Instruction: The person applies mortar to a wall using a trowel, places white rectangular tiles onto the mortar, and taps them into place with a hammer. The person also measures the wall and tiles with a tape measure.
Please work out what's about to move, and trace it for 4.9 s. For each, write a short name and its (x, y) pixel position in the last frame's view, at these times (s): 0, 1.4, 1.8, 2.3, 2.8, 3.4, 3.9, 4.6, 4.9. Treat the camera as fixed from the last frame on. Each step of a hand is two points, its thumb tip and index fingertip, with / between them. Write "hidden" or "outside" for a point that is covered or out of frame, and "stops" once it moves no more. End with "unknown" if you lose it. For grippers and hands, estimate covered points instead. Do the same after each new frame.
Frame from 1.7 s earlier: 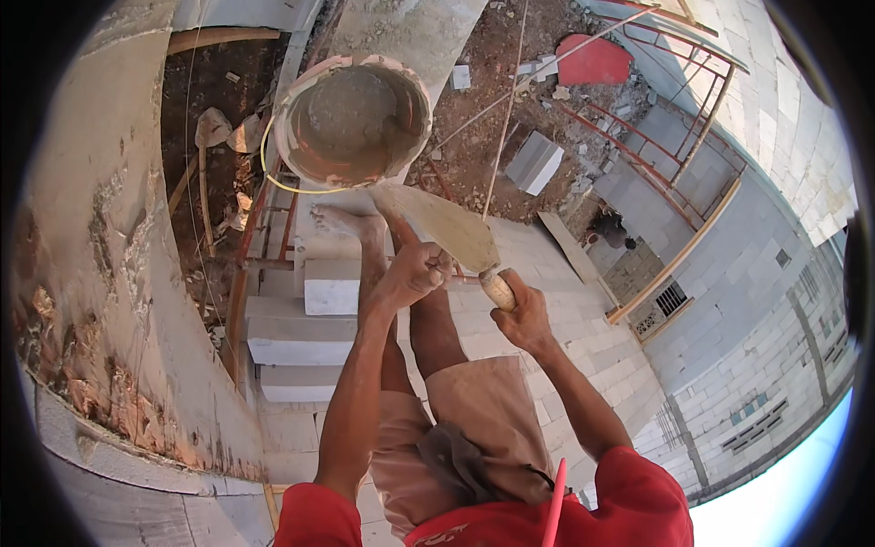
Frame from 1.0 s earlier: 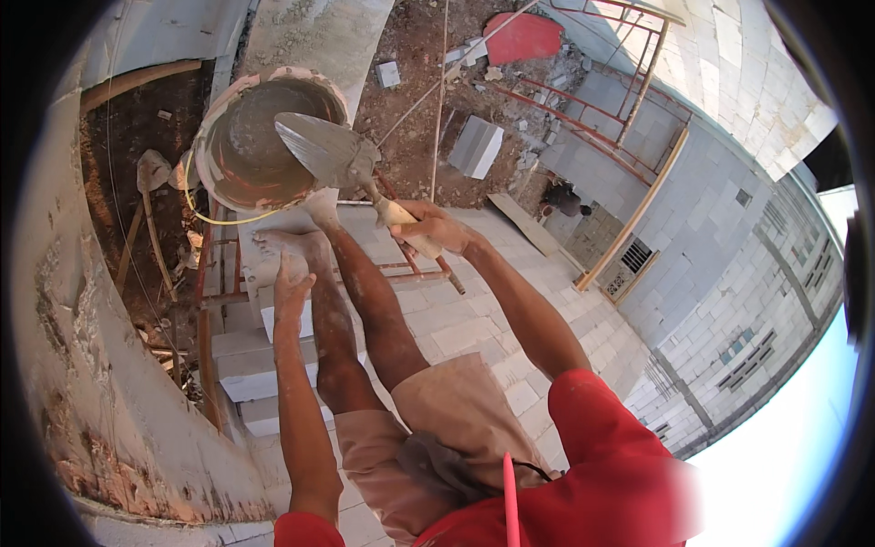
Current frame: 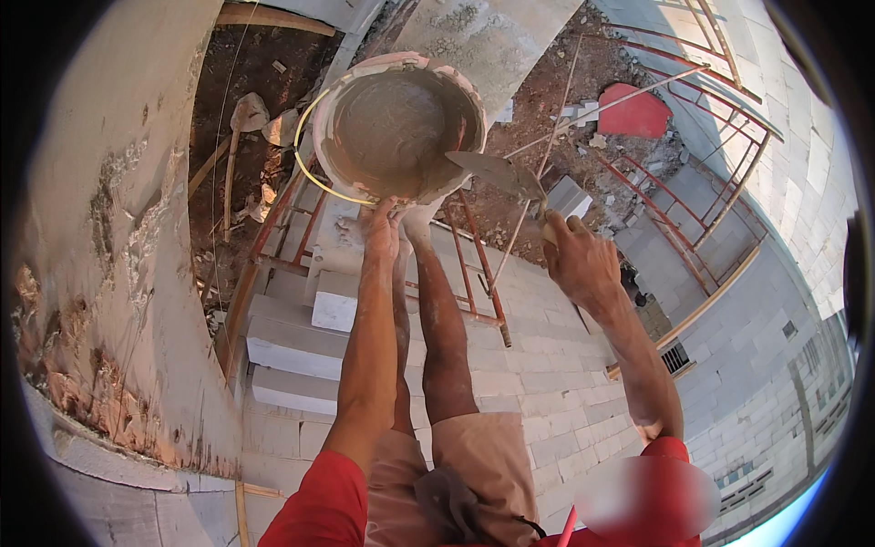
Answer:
left hand: (394, 197)/(376, 180) outside (368, 541)/(365, 541) outside outside/(430, 546) outside outside outside outside

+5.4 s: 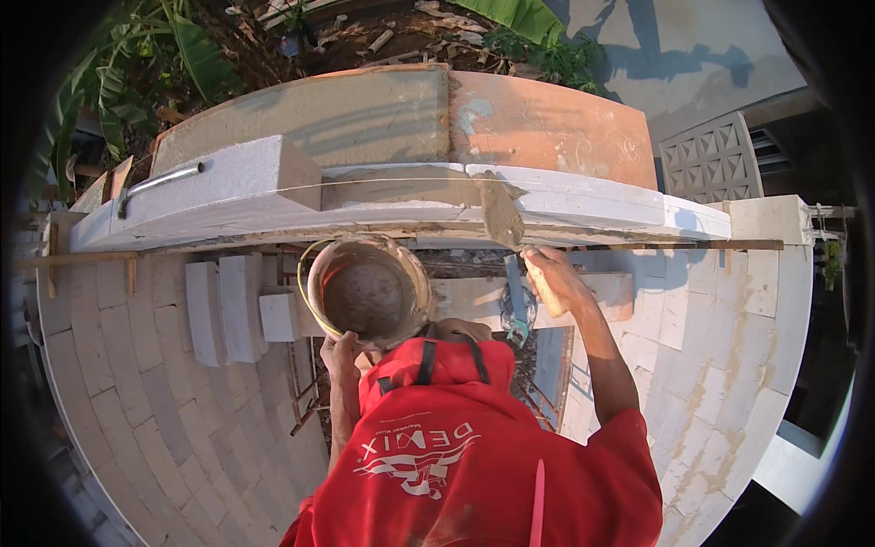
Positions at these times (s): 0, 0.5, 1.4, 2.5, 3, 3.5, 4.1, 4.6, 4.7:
wooden-handled trowel: (507, 226) (506, 218) (565, 229) (569, 204) (539, 261) (468, 224) (548, 216) (599, 246) (591, 230)
right hand: (528, 251)/(523, 258) (532, 247)/(539, 242) (586, 257)/(592, 260) (548, 249)/(569, 238) (520, 311)/(527, 300) (483, 249)/(469, 264) (554, 241)/(560, 257) (608, 264)/(599, 278) (611, 254)/(600, 269)

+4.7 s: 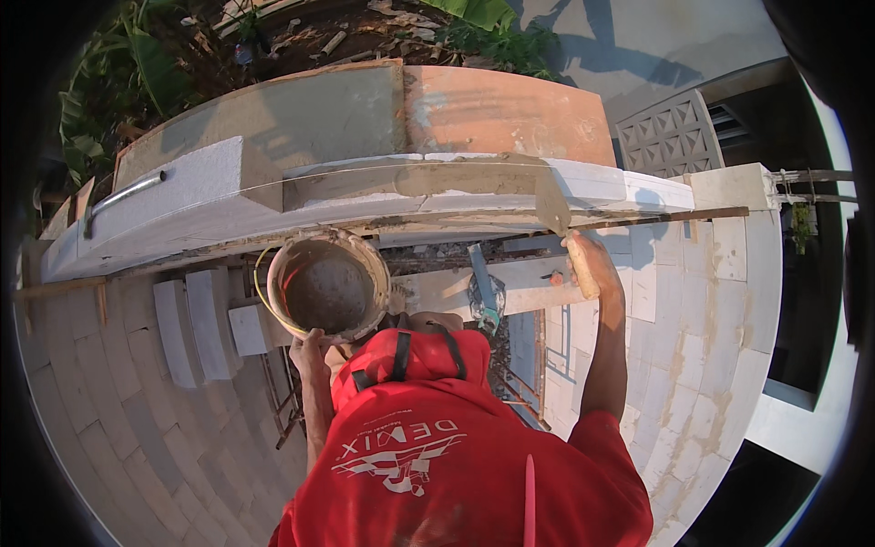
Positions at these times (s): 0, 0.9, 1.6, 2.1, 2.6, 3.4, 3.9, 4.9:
mortar bucket with yellow handle: (328, 284) (327, 288) (333, 289) (329, 294) (309, 305) (287, 313) (299, 314) (306, 311)
wooden-handled trowel: (554, 209) (572, 194) (361, 270) (343, 326) (320, 233) (264, 263) (289, 272) (297, 311)
left hand: (318, 331)/(313, 326) (313, 337)/(309, 331) (326, 341)/(323, 333) (328, 344)/(324, 338) (310, 351)/(306, 346) (296, 360)/(291, 357) (305, 360)/(299, 354) (310, 359)/(304, 353)
right hand: (576, 230)/(566, 246) (580, 215)/(570, 226) (418, 286)/(411, 269) (395, 315)/(403, 320) (354, 293)/(348, 279) (280, 326)/(286, 300) (332, 334)/(331, 308) (373, 310)/(360, 324)

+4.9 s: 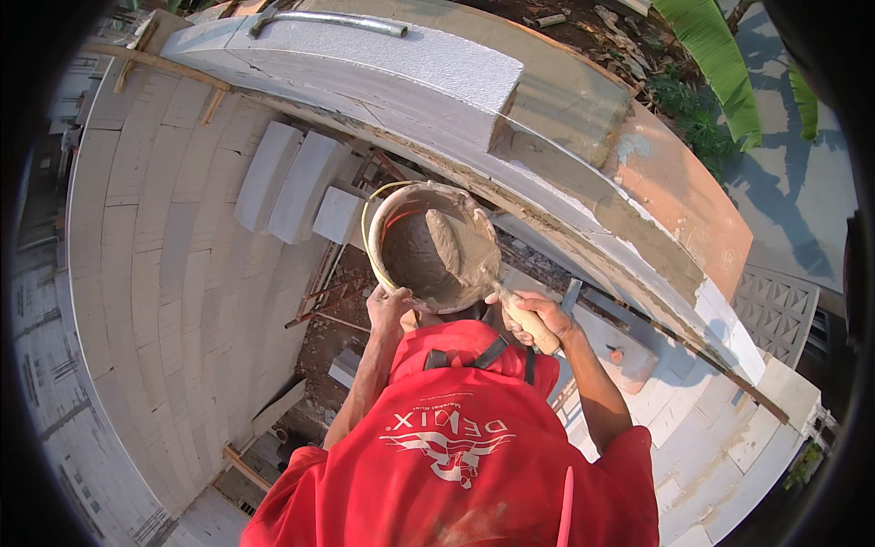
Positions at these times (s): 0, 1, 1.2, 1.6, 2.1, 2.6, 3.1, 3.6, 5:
mortar bucket with yellow handle: (432, 248) (402, 234) (416, 243) (451, 252) (546, 287) (537, 298) (523, 310) hidden hidden
wooden-handled trowel: (472, 263) (482, 187) (519, 245) (505, 257) (527, 321) stops
left hand: (406, 291)/(403, 282) (390, 283)/(386, 276) (403, 287)/(400, 277) (438, 299)/(437, 290) (473, 316)/(467, 304) (349, 269)/(328, 259) (329, 280)/(317, 282) (309, 271)/(304, 278) (286, 227)/(274, 233)
right hand: (515, 299)/(489, 300) (426, 238)/(446, 212) (486, 313)/(495, 282) (473, 263)/(481, 243) (533, 252)/(529, 261) (525, 298)/(513, 302) (523, 294)/(523, 299) (465, 237)/(475, 229) (316, 152)/(315, 137)

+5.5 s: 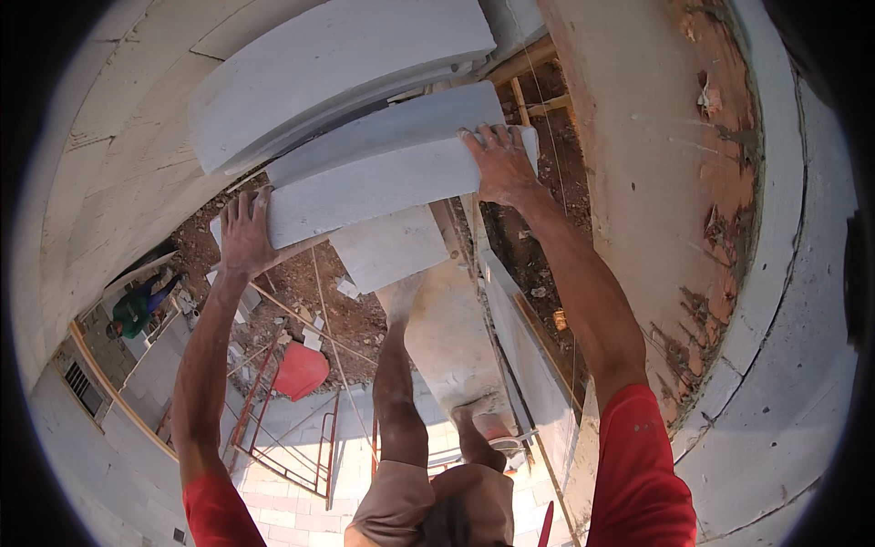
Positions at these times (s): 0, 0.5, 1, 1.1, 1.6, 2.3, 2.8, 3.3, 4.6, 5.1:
white rectangular block: (376, 182) outside outside hidden outside outside outside outside outside outside
left hand: (281, 247)/(264, 184) outside unknown
right hand: (481, 194)/(466, 133) outside/(578, 527) outside outside outside outside stops

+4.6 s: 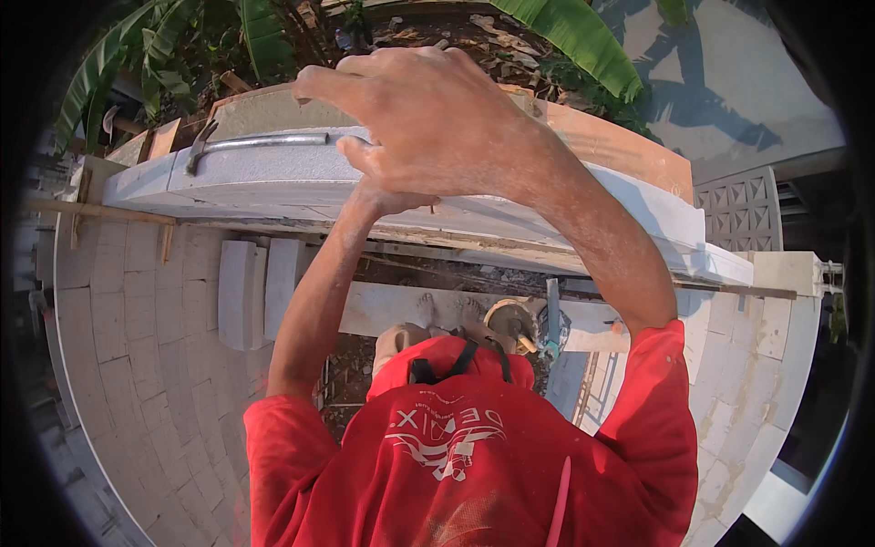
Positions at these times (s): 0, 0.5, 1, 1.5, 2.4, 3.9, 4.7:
metal claw hammer: (253, 141) (220, 148) (357, 118) (624, 211) (532, 210) (710, 342) (685, 302)
left hand: (440, 202)/(442, 146) (425, 209)/(443, 140) (430, 205)/(442, 147) (452, 158)/(434, 148) (444, 160)/(436, 146) (596, 181)/(570, 172) (593, 180)/(558, 169)
right hand: (431, 210)/(409, 177) (228, 151)/(228, 140) (446, 195)/(467, 164) (644, 250)/(646, 242) (577, 238)/(569, 201) (715, 356)/(708, 356) (691, 307)/(686, 300)

